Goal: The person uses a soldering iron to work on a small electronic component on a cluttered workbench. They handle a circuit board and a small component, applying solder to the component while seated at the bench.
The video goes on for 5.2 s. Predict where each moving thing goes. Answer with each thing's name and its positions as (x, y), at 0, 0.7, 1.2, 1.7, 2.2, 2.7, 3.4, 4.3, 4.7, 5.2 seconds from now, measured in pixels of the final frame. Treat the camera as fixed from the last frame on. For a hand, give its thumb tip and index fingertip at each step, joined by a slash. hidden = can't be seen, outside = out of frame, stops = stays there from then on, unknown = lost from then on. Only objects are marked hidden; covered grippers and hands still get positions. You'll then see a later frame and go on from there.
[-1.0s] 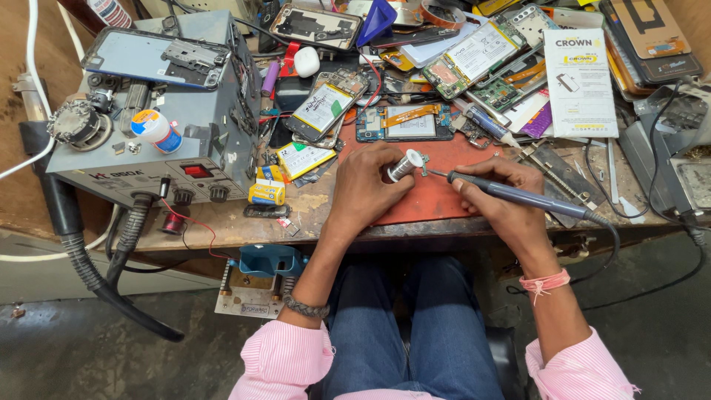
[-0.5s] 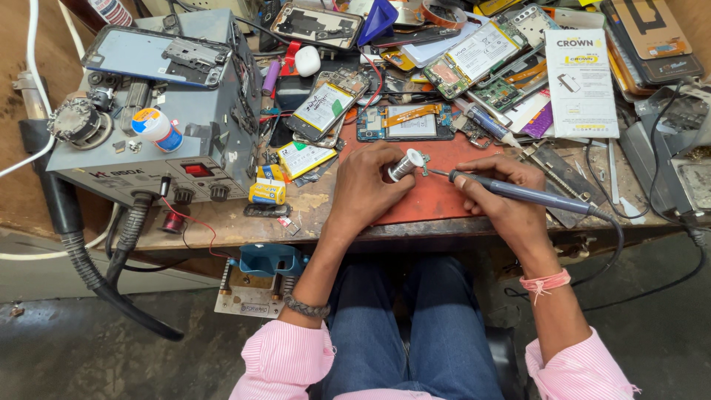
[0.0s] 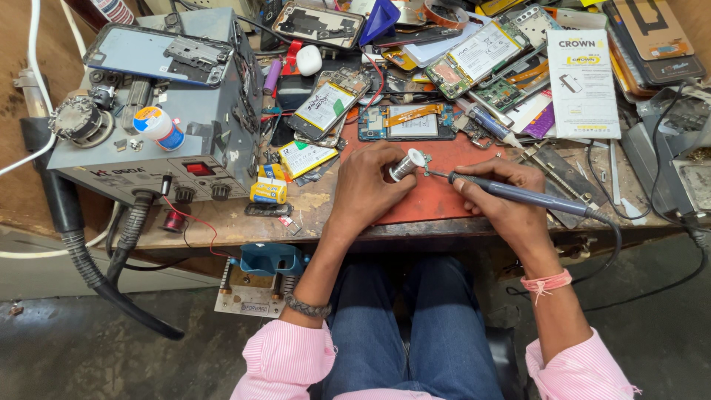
blue-grey soldering iron: (515, 193) (517, 193) (516, 193) (517, 194) (517, 193) (534, 190) (579, 221) hidden hidden (536, 219)
right hand: (459, 182)/(459, 171) (461, 182)/(459, 170) (461, 184)/(459, 171) (460, 182)/(460, 170) (460, 182)/(459, 170) (477, 171)/(470, 165) (528, 180)/(534, 171) (683, 173)/(684, 177) (695, 183)/(700, 186) (479, 183)/(482, 169)

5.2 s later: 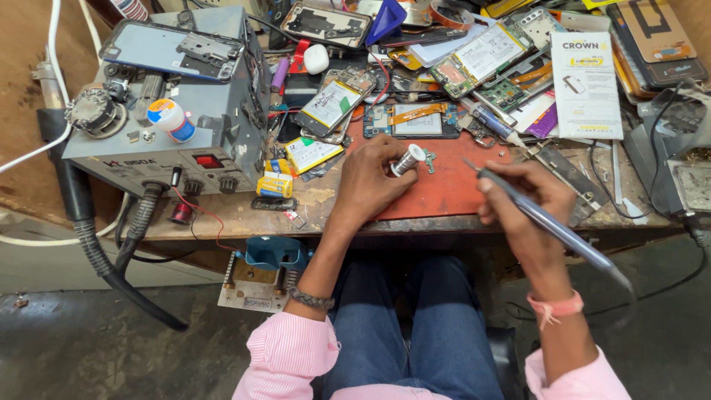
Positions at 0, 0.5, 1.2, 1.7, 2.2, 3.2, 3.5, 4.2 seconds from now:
blue-grey soldering iron: (539, 216) (517, 200) (520, 199) (498, 207) (506, 203) stops
white spool of solder wire: (408, 160) (411, 163) (410, 160) (428, 156) (426, 164) (423, 162) (421, 167) (430, 166)
left hand: (413, 168)/(410, 160) (414, 172)/(411, 161) (413, 167)/(410, 156) (435, 170)/(424, 154) (427, 174)/(426, 149) (428, 175)/(420, 163) (428, 178)/(426, 159) (427, 179)/(429, 158)
right hand: (483, 179)/(487, 165) (458, 177)/(463, 172) (462, 178)/(468, 167) (439, 186)/(451, 147) (453, 174)/(462, 146) stops

